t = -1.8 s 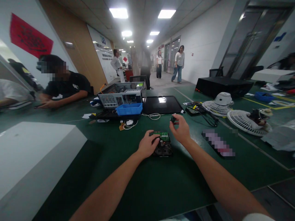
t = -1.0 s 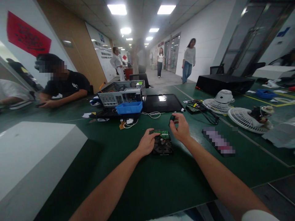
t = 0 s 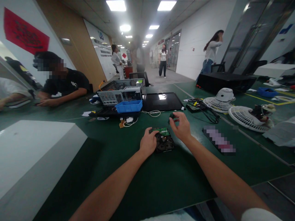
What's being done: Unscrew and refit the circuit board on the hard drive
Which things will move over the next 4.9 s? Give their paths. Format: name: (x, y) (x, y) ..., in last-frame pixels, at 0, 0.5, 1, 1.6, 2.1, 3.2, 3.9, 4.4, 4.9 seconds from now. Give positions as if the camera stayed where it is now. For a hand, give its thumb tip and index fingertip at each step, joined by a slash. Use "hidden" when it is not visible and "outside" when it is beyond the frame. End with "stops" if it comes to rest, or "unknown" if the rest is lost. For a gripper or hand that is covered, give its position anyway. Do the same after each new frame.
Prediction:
black and green screwdriver: (172, 117) (173, 117) (172, 117) (172, 118) (173, 117) (164, 129) (167, 127) (169, 130) (169, 131)
left hand: (155, 135)/(158, 130) (142, 130)/(144, 126) (142, 129)/(145, 127) (141, 130)/(144, 129) (142, 130)/(144, 129) (158, 128)/(159, 130) (159, 128)/(162, 126) (161, 137)/(162, 131) unknown
right hand: (171, 119)/(173, 113) (172, 119)/(172, 112) (171, 119)/(172, 112) (171, 120)/(172, 112) (172, 119)/(173, 111) (160, 129)/(159, 129) (164, 127)/(163, 127) (168, 132)/(168, 132) (167, 133)/(169, 133)

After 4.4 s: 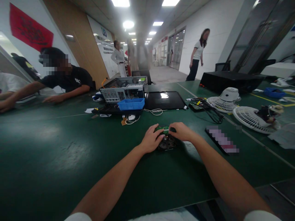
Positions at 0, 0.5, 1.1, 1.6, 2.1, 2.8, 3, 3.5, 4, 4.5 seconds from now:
black and green screwdriver: (171, 130) (171, 130) (171, 130) (170, 131) (170, 132) (181, 117) (181, 118) (174, 121) stops
right hand: (169, 131)/(170, 131) (169, 132)/(171, 132) (169, 132)/(170, 132) (169, 133)/(170, 133) (170, 133)/(171, 133) (178, 113)/(178, 113) (178, 113)/(178, 114) (171, 118)/(171, 119) (170, 119)/(170, 119) (169, 121)/(168, 113)

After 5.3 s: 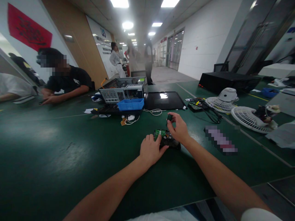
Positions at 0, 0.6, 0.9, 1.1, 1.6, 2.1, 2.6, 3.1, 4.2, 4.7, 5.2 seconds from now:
black and green screwdriver: (169, 119) (170, 118) (170, 118) (170, 117) (170, 119) (164, 119) (165, 119) (163, 118) (165, 119) (164, 118) (166, 118)
hard drive with green circuit board: (166, 139) (166, 136) (166, 136) (166, 136) (166, 136) (163, 136) (162, 136) (161, 135) (161, 135) (160, 136) hidden
left hand: (167, 145)/(161, 135) (163, 144)/(160, 133) (164, 145)/(160, 134) (165, 146)/(160, 134) (164, 146)/(161, 132) (160, 146)/(158, 132) (159, 146)/(156, 132) stops
right hand: (168, 121)/(169, 113) (169, 120)/(172, 113) (169, 120)/(172, 114) (171, 119)/(172, 113) (169, 120)/(171, 114) (163, 120)/(163, 114) (164, 122)/(166, 113) (163, 120)/(163, 113) (163, 122)/(166, 113) stops

